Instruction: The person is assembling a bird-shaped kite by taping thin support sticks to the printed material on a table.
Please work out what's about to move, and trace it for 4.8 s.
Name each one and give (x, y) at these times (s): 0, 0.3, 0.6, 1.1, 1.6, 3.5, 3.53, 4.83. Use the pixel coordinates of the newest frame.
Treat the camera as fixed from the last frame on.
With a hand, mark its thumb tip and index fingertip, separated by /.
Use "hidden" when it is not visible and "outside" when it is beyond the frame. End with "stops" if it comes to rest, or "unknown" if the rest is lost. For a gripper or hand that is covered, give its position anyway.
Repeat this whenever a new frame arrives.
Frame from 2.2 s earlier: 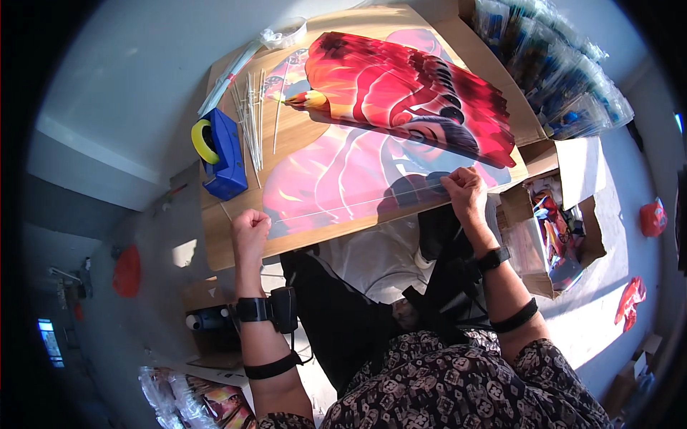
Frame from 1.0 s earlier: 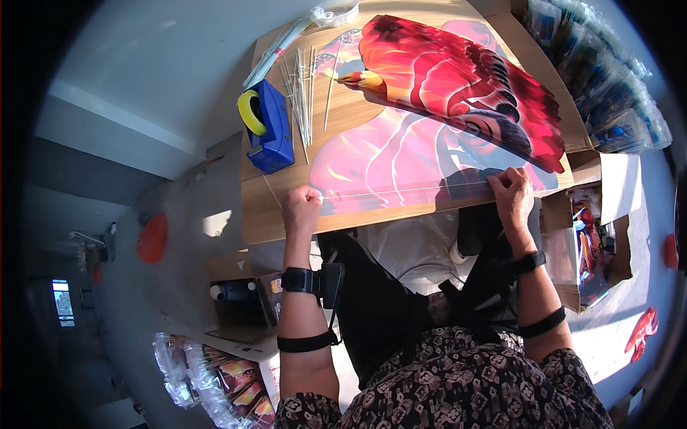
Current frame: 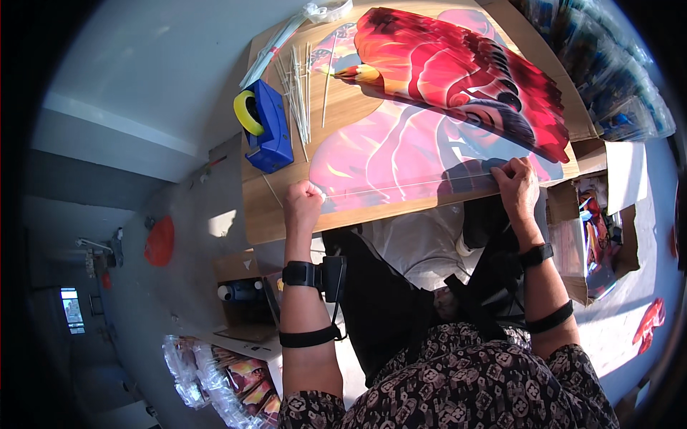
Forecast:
small piece of clear tape: hidden hidden hidden hidden hidden (256, 153) (257, 153) (413, 180)
left hand: (316, 196)/(318, 198) (319, 199)/(309, 199) (312, 196)/(305, 195) (350, 215)/(318, 192) (236, 165)/(233, 162) (248, 143)/(244, 143) (249, 144)/(245, 143) (397, 178)/(388, 170)
right hand: (496, 172)/(505, 175) (494, 171)/(508, 175) (503, 170)/(513, 171) (486, 214)/(505, 165) (470, 162)/(474, 147) (465, 167)/(469, 155) (465, 167)/(469, 155) (471, 205)/(469, 180)

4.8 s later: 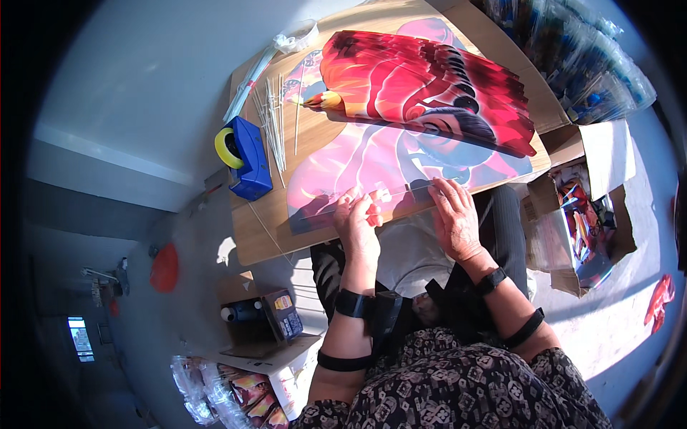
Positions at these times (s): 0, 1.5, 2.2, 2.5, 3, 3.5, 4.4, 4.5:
small piece of clear tape: (380, 195) (386, 175) (397, 194) (398, 195) (397, 195) (397, 196) hidden hidden
left hand: (364, 195)/(357, 188) (379, 177)/(386, 181) (377, 183)/(396, 196) (381, 185)/(394, 203) (380, 184)/(397, 195) (383, 186)/(397, 194) (400, 206)/(390, 181) (406, 208)/(395, 181)

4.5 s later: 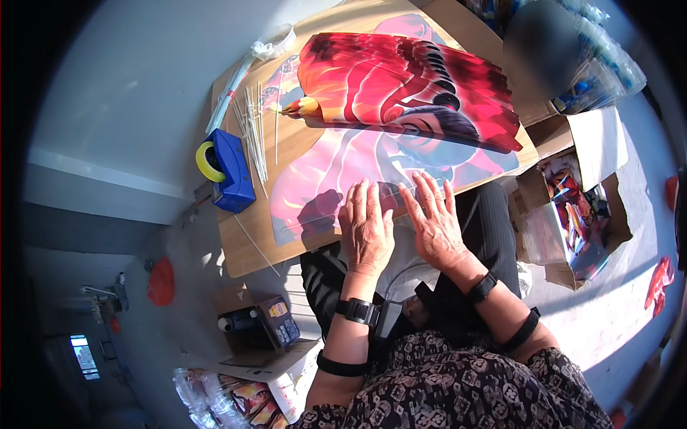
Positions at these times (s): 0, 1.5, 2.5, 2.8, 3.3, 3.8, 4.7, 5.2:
bird-printed kite sheet: (378, 167) (366, 166) (367, 163) (369, 161) (371, 160) (370, 152) (392, 86) (397, 86)
thin white support stick: (382, 194) (345, 206) (341, 200) (340, 199) (345, 193) (318, 165) hidden hidden
thin white support stick: hidden hidden hidden hidden hidden hidden (250, 132) (353, 182)
left hand: (388, 212)/(374, 185) (273, 212)/(272, 211) (262, 205)/(261, 209) (256, 199)/(260, 205) (274, 207)/(275, 210) (244, 189)/(258, 181) (263, 165)/(259, 168) (303, 226)/(304, 220)
right hand: (418, 222)/(407, 186) (375, 201)/(372, 189) (370, 196)/(368, 187) (371, 197)/(370, 186) (372, 190)/(373, 181) (412, 176)/(413, 165) (435, 100)/(441, 94) (396, 161)/(393, 131)

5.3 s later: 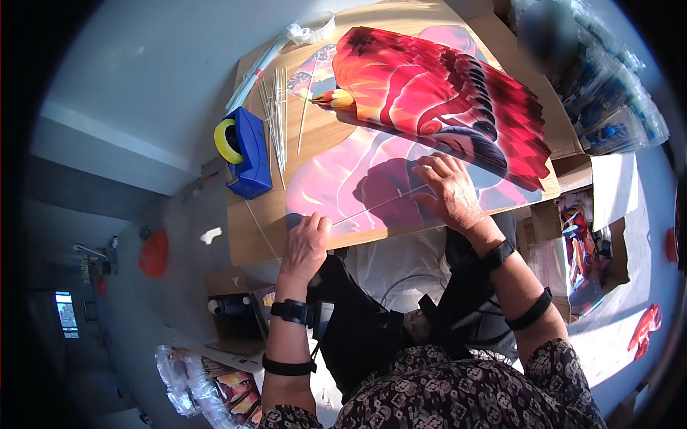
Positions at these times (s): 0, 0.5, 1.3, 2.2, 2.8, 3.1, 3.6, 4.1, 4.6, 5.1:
thin pale stick: (262, 232) (262, 232) (262, 232) (262, 232) (262, 232) (262, 232) (262, 232) (265, 234) (284, 233) (293, 256)
left hand: (322, 233)/(326, 227) (373, 239)/(356, 210) (363, 239)/(345, 209) (410, 206)/(409, 202) (408, 205)/(407, 204) (409, 206)/(408, 204) (409, 205)/(408, 204) (289, 253)/(279, 258) (319, 270)/(319, 279) (247, 252)/(253, 253)
right hand: (421, 197)/(418, 170) (425, 206)/(426, 200) (422, 235)/(424, 206) (428, 237)/(423, 206) (428, 234)/(423, 204) (430, 232)/(424, 202) (430, 233)/(425, 201) (416, 248)/(410, 225) (315, 264)/(320, 262) (306, 290)/(308, 294)

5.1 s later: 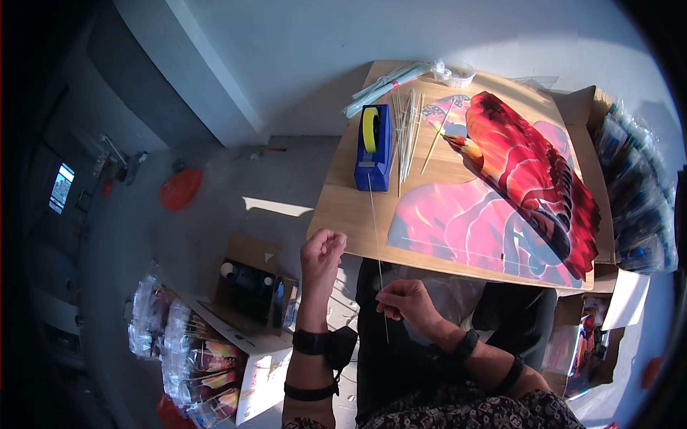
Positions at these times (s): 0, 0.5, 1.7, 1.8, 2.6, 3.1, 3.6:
thin pale stick: (379, 260) (375, 259) (359, 243) (359, 238) (365, 215) stops
long strip of clear tape: hidden (368, 160) (365, 276) (363, 274) (362, 256) (357, 261) (358, 265)
left hand: (341, 235)/(344, 239) (366, 154)/(364, 158) (363, 331)/(360, 333) (360, 332)/(358, 334) (361, 336)/(358, 334) (344, 348)/(342, 347) (344, 350)/(342, 350)
right hand: (380, 296)/(379, 301) (374, 294)/(374, 300) (364, 261)/(366, 263) (363, 247)/(367, 248) (375, 167)/(376, 176) (372, 183)/(374, 189) (369, 188)/(375, 190)

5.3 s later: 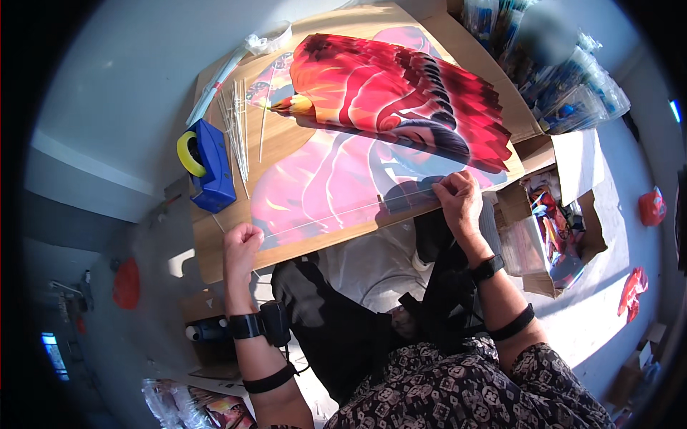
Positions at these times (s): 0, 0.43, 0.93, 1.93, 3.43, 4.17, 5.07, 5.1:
left hand: (261, 235)/(262, 236) (261, 234)/(260, 232) (265, 237)/(263, 236) (267, 250)/(268, 251) (261, 238)/(261, 238) stops
right hand: (436, 189)/(444, 189) (434, 188)/(443, 190) (438, 187)/(446, 189) (438, 186)/(447, 188) (436, 187)/(447, 192) (441, 187)/(448, 183) (383, 251)/(385, 196) (384, 251)/(385, 196)

